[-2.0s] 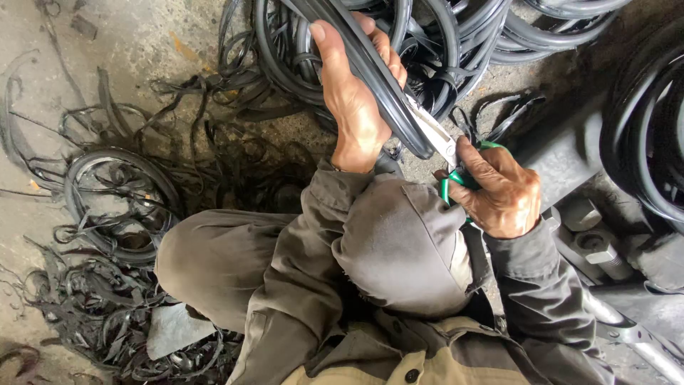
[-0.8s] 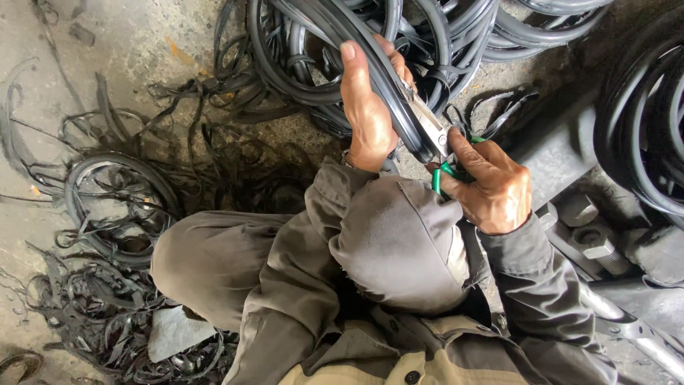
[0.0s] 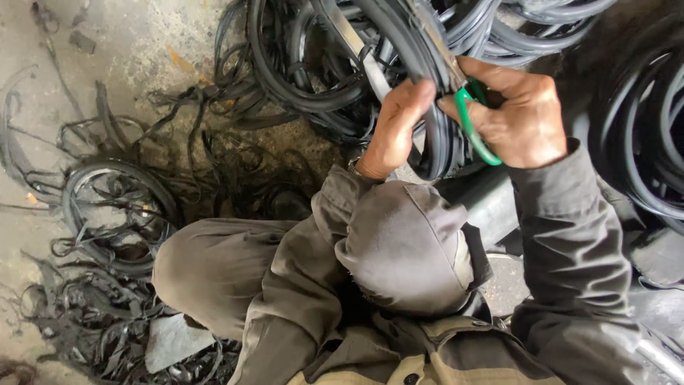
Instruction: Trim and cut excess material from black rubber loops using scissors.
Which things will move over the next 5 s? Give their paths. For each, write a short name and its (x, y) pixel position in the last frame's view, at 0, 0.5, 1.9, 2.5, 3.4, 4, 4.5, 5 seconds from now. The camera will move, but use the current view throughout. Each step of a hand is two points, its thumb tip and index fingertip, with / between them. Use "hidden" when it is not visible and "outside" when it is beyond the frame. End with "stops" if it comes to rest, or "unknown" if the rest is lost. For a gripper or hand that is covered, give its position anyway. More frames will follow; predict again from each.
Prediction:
green-handled scissors: (456, 81) (490, 127) (456, 149) (443, 125) (456, 66) (481, 142) (484, 163) (472, 160)
black rubber loop: (417, 66) (389, 80) (372, 67) (381, 63) (419, 50) (408, 71) (401, 55) (402, 59)
thin rubber strip: (358, 48) hidden hidden hidden (371, 37) hidden hidden outside
left hand: (428, 80)/(448, 79) (329, 33)/(389, 32) (327, 40)/(377, 31) (348, 47)/(391, 38) (433, 84)/(453, 85) (365, 31)/(409, 17) (359, 19)/(397, 3) (374, 27)/(401, 19)
right hand: (448, 104)/(457, 63) (474, 144)/(479, 116) (445, 184)/(467, 136) (429, 159)/(455, 109) (452, 89)/(461, 45) (464, 167)/(486, 126) (464, 177)/(469, 168) (457, 185)/(484, 144)

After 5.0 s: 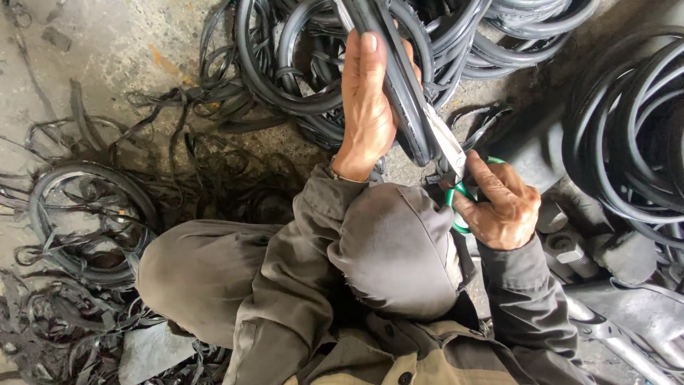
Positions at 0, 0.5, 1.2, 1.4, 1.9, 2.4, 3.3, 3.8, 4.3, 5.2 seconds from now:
green-handled scissors: (460, 169) (451, 160) (443, 144) (443, 134) (456, 103) (457, 116) (469, 156) (476, 149) (483, 133) (515, 105)
black rubber loop: (395, 73) (399, 75) (398, 73) (399, 73) (417, 70) (422, 83) (397, 43) (407, 39) (421, 45) (445, 79)
thin rubber strip: (344, 15) (348, 27) (352, 34) (357, 38) (370, 55) (409, 136) outside (349, 12) (373, 27) (385, 75)
left hand: (369, 41)/(393, 35) (381, 60)/(402, 50) (387, 71)/(404, 62) (392, 75)/(410, 56) (428, 99)/(441, 75) (406, 73)/(422, 58) (410, 70)/(408, 28) (432, 93)/(433, 36) (444, 118)/(444, 57) (449, 129)/(445, 129)
right hand: (446, 194)/(471, 154) (437, 181)/(462, 142) (429, 171)/(456, 131) (427, 163)/(455, 123) (444, 126)/(470, 87) (444, 139)/(454, 104) (451, 179)/(481, 137) (457, 176)/(488, 137) (462, 163)/(496, 118) (482, 123)/(510, 84)

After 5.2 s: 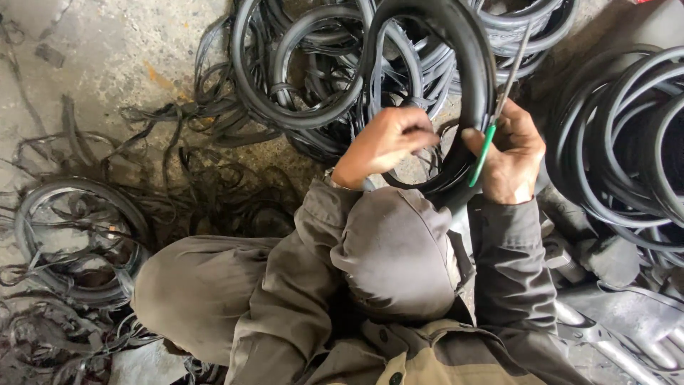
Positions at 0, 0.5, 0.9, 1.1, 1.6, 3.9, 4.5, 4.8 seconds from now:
green-handled scissors: (495, 118) (488, 134) (516, 102) (546, 94) (533, 117) hidden (554, 16) (499, 97)
black rubber loop: (430, 94) (427, 96) (441, 94) (443, 96) (442, 101) hidden hidden hidden
black rubber loop: hidden hidden hidden hidden hidden (231, 33) outside (359, 48)
thin rubber strip: (374, 91) (405, 129) (391, 91) hidden hidden hidden hidden hidden
left hand: (435, 141)/(431, 141) (389, 84)/(390, 79) (396, 98)/(393, 79) (348, 75)/(345, 73) (357, 101)/(360, 109) (282, 94)/outside outside (232, 5)/outside
right hand: (465, 135)/(490, 98) (463, 145)/(486, 110) (488, 116)/(507, 82) (534, 94)/(523, 84) (533, 118)/(507, 115) outside outside (474, 46)/(536, 19)

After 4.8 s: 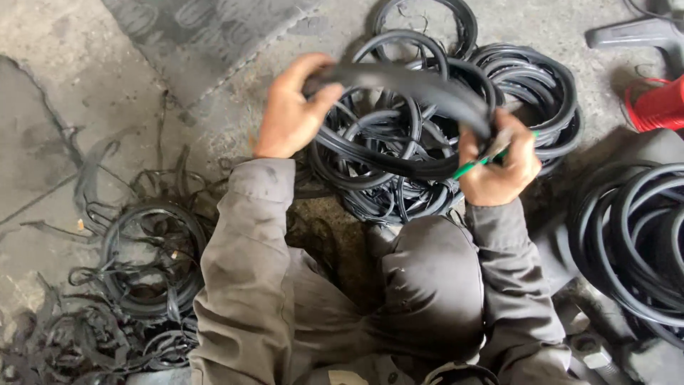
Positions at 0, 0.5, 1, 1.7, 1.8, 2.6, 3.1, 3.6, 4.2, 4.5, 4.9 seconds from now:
green-handled scissors: (486, 157) (454, 185) (411, 175) (428, 184) (426, 183) hidden hidden (469, 165) (437, 188) (445, 194) (450, 192)
black rubber loop: (401, 118) (388, 133) (373, 137) (369, 153) (374, 153) (386, 153) (383, 152) (392, 156) (376, 173) (381, 173) (393, 184)
left hand: (335, 88)/(327, 60) (352, 86)/(342, 61) (353, 148)/(370, 133) (351, 135)/(363, 122) (366, 139)/(370, 122) (378, 163)/(397, 169) (352, 155)/(375, 159) (367, 149)/(390, 155) (366, 151)/(388, 159) (363, 157)/(382, 174) (376, 162)/(399, 186)
right hand: (470, 127)/(503, 113) (417, 183)/(457, 147) (384, 193)/(421, 137) (399, 201)/(412, 165) (397, 197)/(411, 163) (461, 174)/(466, 167) (453, 187)/(448, 179) (457, 185)/(453, 172) (416, 192)/(428, 165) (420, 197)/(437, 176) (429, 202)/(448, 172)

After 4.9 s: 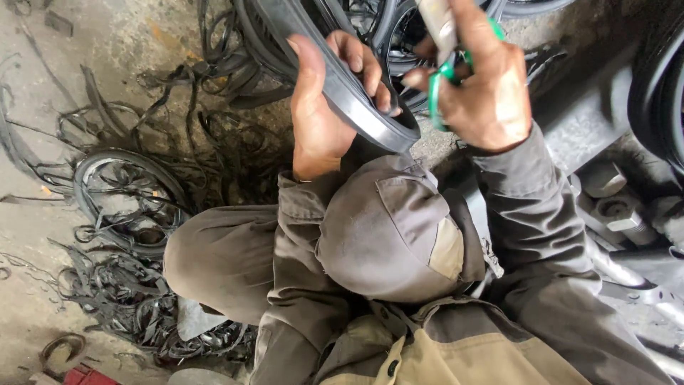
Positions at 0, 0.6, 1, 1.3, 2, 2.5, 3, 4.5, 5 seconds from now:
green-handled scissors: (447, 53) (477, 161) (450, 151) (435, 149) (427, 145) (427, 141) (427, 137) (428, 151) (427, 146)
black rubber loop: (337, 73) (342, 69) (346, 71) (356, 77) stops
left hand: (289, 43)/(352, 67) (288, 49)/(343, 58) (292, 48)/(348, 67) (294, 54)/(351, 75) (293, 67)/(353, 78) (307, 67)/(363, 80) (329, 72)/(379, 83) (262, 78)/(330, 60) (268, 71)/(330, 45)
right hand: (410, 79)/(439, 10) (470, 179)/(484, 140) (444, 181)/(454, 133) (437, 171)/(440, 130) (425, 164)/(430, 124) (417, 162)/(431, 120) (416, 157)/(432, 115) (436, 184)/(436, 145) (431, 180)/(435, 138)

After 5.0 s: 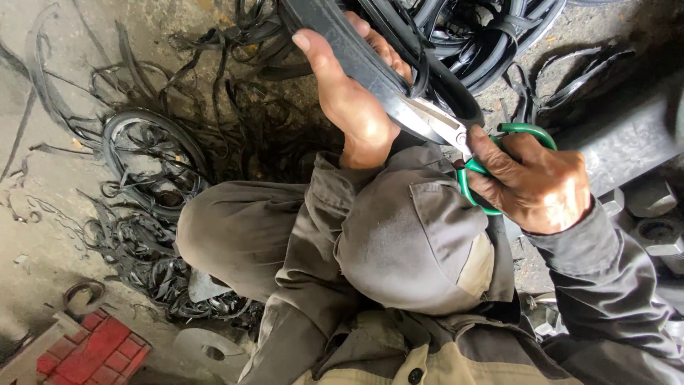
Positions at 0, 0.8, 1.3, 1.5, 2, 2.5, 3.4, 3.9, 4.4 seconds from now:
green-handled scissors: (462, 140) (455, 124) (467, 112) (465, 130) (468, 145) (459, 139) (452, 123) (451, 111) (469, 148)
black rubber loop: (385, 62) (381, 59) (403, 55) (392, 60) (378, 68) (377, 67) (388, 60) (393, 56) (375, 68)
left hand: (294, 49)/(362, 22) (323, 51)/(385, 32) (352, 42)/(408, 35) (290, 34)/(365, 15) (263, 55)/(348, 47) (277, 62)/(358, 52) (320, 51)/(385, 42) (345, 52)/(404, 43) (266, 28)/(350, 18)
right hand: (463, 177)/(472, 132) (458, 161)/(466, 113) (467, 151)/(480, 104) (468, 162)/(478, 118) (482, 177)/(486, 132) (468, 176)/(470, 131) (459, 161)/(462, 115) (457, 151)/(461, 103) (474, 175)/(483, 134)

